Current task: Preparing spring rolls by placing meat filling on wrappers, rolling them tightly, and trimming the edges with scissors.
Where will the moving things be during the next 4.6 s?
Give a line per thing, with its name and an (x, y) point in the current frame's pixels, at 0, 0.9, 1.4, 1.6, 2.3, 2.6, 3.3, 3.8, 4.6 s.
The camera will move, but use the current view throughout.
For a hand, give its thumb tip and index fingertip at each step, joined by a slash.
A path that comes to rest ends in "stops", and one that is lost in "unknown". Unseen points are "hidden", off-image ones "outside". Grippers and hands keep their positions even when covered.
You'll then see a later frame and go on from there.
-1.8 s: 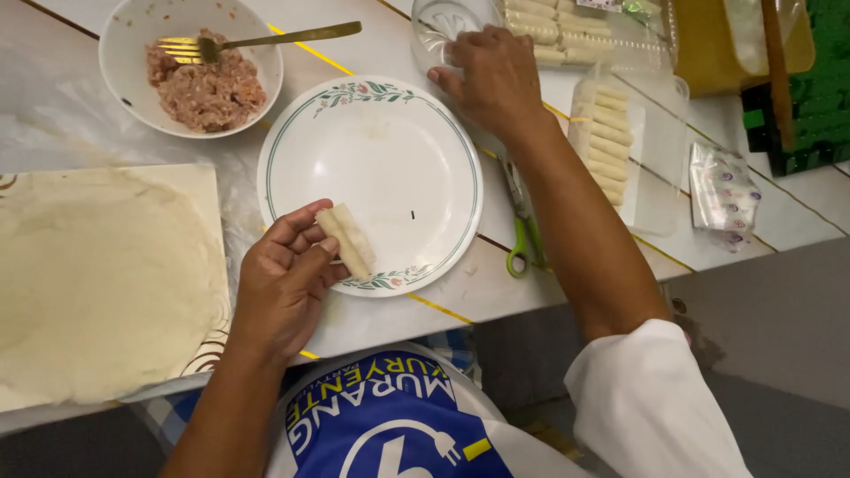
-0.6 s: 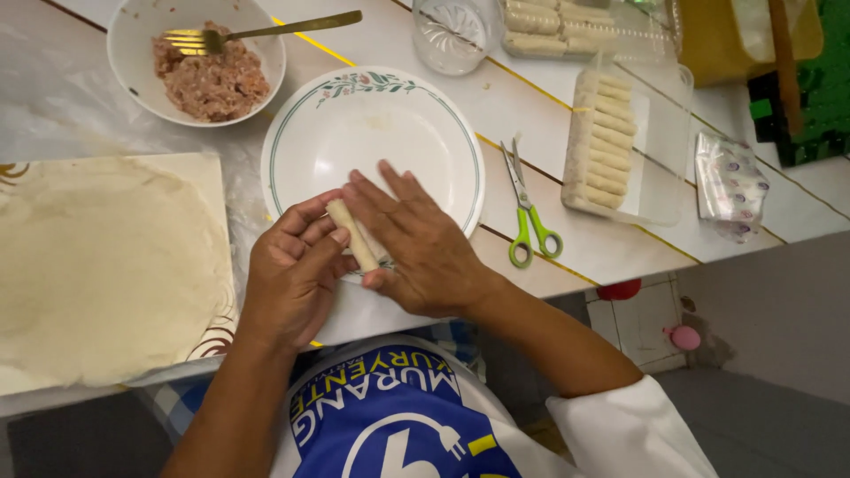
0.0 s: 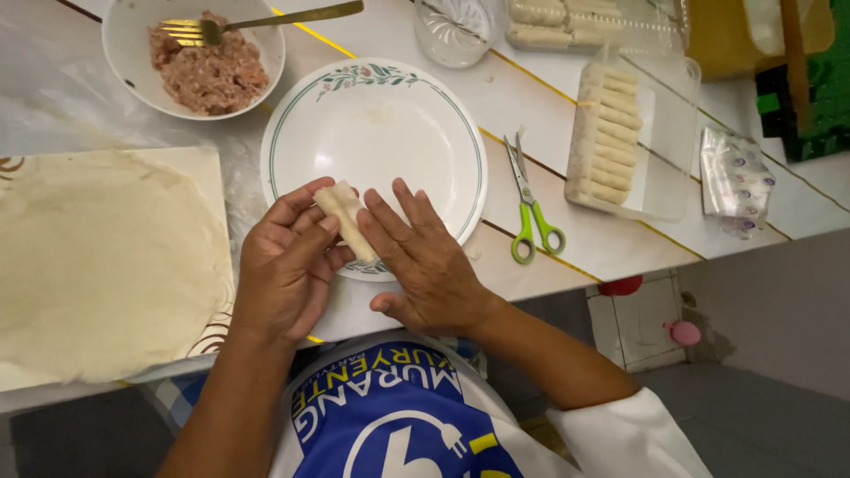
small pale spring roll: (348, 224) (361, 242) (366, 234) (369, 242) (414, 310) (426, 335) (423, 322) (406, 289) (390, 274)
left hand: (335, 221)/(329, 185) (355, 236)/(348, 193) (356, 241)/(341, 192) (358, 254)/(339, 195) (414, 335)/(413, 310) (425, 360)/(415, 340) (417, 347)/(420, 320) (405, 311)/(400, 261) (394, 283)/(399, 252)
right hand: (371, 307)/(360, 217) (368, 300)/(351, 198) (360, 275)/(373, 200) (366, 281)/(377, 205) (404, 319)/(430, 284) (421, 341)/(438, 305) (420, 337)/(434, 301) (410, 306)/(423, 275) (399, 278)/(400, 254)

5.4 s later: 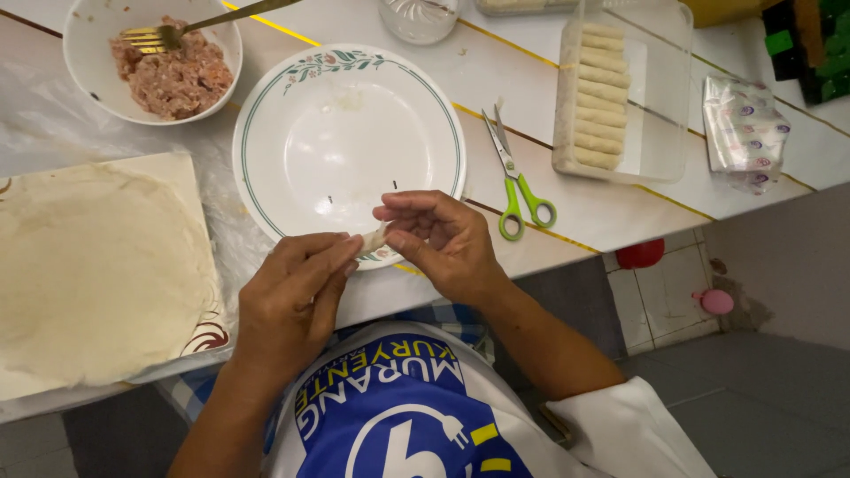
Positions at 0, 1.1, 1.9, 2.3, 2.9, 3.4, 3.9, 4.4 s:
small pale spring roll: (353, 250) (342, 249) (358, 259) (349, 268) (351, 262) (365, 277) (367, 282) (371, 272)
left hand: (349, 259)/(360, 238) (338, 255)/(361, 244) (357, 264)/(366, 238) (360, 275)/(355, 247) (341, 282)/(310, 236) (349, 283)/(338, 259) (358, 291)/(354, 275) (356, 285)/(357, 262)
right hand: (388, 241)/(387, 198) (389, 259)/(395, 243) (385, 296)/(366, 204) (365, 273)/(363, 247) (368, 270)/(366, 248) (357, 290)/(349, 260) (360, 296)/(357, 274) (367, 287)/(368, 257)

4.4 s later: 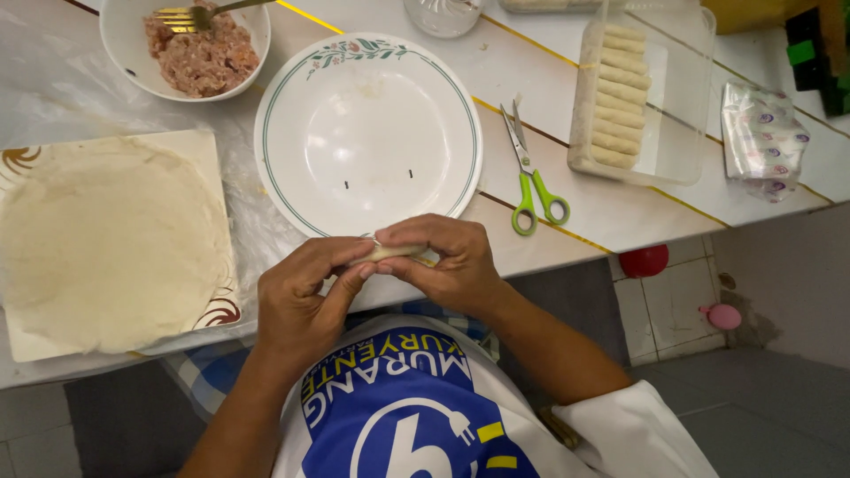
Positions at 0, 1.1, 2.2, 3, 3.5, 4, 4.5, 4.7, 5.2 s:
left hand: (370, 264)/(372, 241) (384, 265)/(387, 243) (382, 266)/(391, 239) (381, 269)/(385, 244) (379, 263)/(386, 239) (378, 268)/(384, 247) (384, 267)/(388, 242) (387, 268)/(391, 243) (388, 275)/(391, 246)
right hand: (380, 267)/(383, 237) (394, 276)/(393, 249) (392, 278)/(396, 238) (400, 294)/(403, 218) (392, 274)/(393, 249) (387, 277)/(390, 249) (393, 286)/(391, 212) (391, 274)/(389, 243) (392, 276)/(392, 254)

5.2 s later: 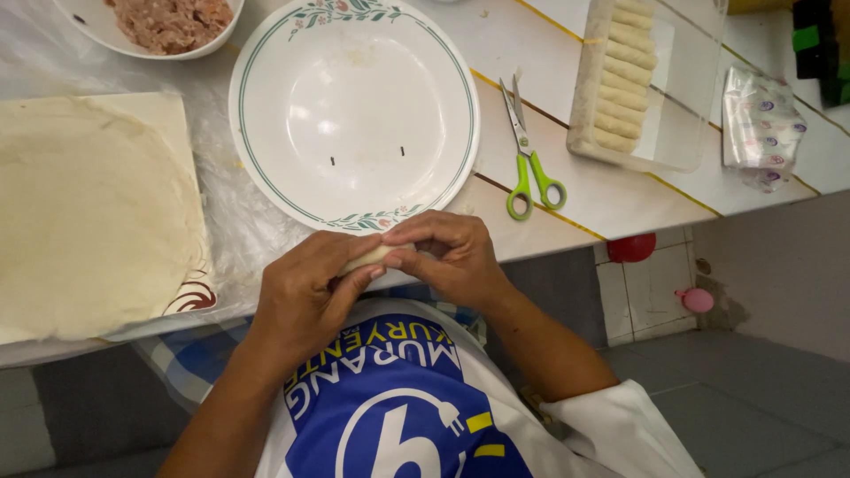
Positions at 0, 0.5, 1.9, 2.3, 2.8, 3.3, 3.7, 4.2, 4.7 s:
left hand: (381, 263)/(384, 232) (375, 256)/(379, 230) (373, 259)/(377, 236) (371, 259)/(369, 234) (374, 267)/(370, 232) (375, 262)/(374, 235) (371, 266)/(363, 232) (369, 264)/(366, 233) (386, 262)/(384, 234)
right hand: (384, 263)/(385, 240) (386, 272)/(385, 235) (382, 260)/(381, 240) (384, 259)/(382, 233) (388, 262)/(385, 233) (389, 262)/(384, 236) (385, 263)/(382, 233) (384, 263)/(377, 227) (397, 252)/(414, 213)

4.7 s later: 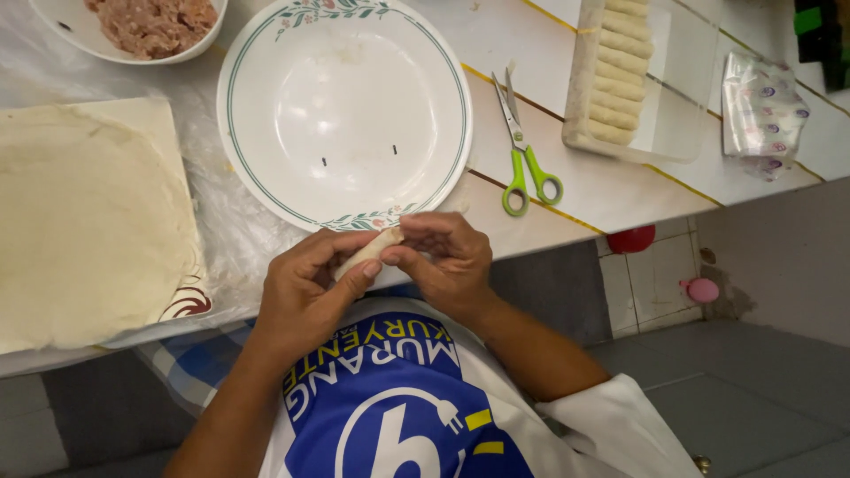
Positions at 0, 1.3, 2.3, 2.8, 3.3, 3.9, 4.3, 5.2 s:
small pale spring roll: (369, 252) (367, 253) (357, 256) (329, 256) (303, 255) (307, 231) (313, 234) (329, 243)
left hand: (379, 263)/(376, 235) (387, 258)/(381, 232) (378, 260)/(373, 230) (348, 262)/(347, 228) (320, 262)/(323, 228) (322, 242)/(313, 204) (331, 240)/(321, 206) (334, 252)/(340, 227)
right hand: (391, 252)/(407, 212) (394, 240)/(402, 228) (386, 244)/(391, 233) (361, 246)/(365, 237) (335, 244)/(335, 232) (344, 226)/(353, 194) (336, 238)/(349, 206) (344, 252)/(331, 215)

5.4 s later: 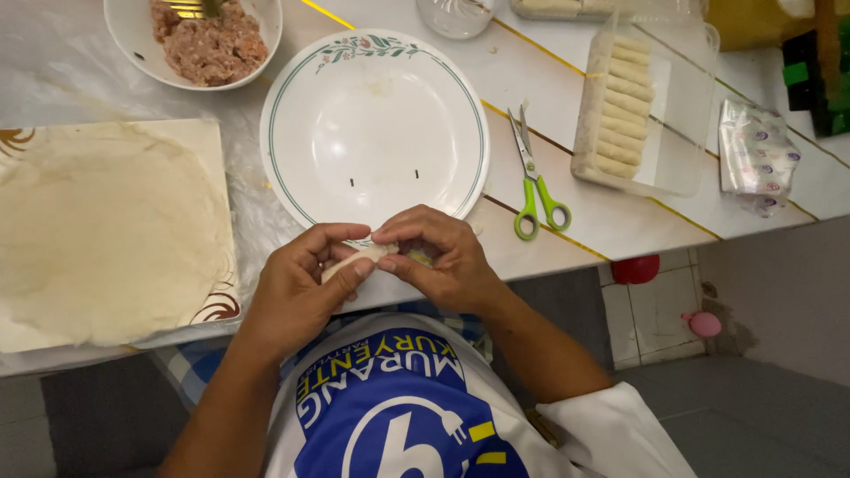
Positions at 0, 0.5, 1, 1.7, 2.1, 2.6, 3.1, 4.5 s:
small pale spring roll: (360, 262) (364, 255) (376, 254) (355, 277) (356, 289) (378, 292) (368, 311) (325, 286)
left hand: (370, 265)/(365, 230) (375, 263)/(377, 238) (373, 264)/(379, 243) (355, 286)/(373, 264) (366, 308)/(369, 265) (380, 307)/(393, 276) (386, 324)/(386, 291) (335, 293)/(340, 268)
right hand: (379, 265)/(374, 239) (381, 271)/(376, 225) (382, 270)/(382, 226) (367, 286)/(361, 269) (379, 293)/(373, 277) (395, 302)/(391, 277) (392, 308)/(387, 293) (354, 285)/(348, 269)

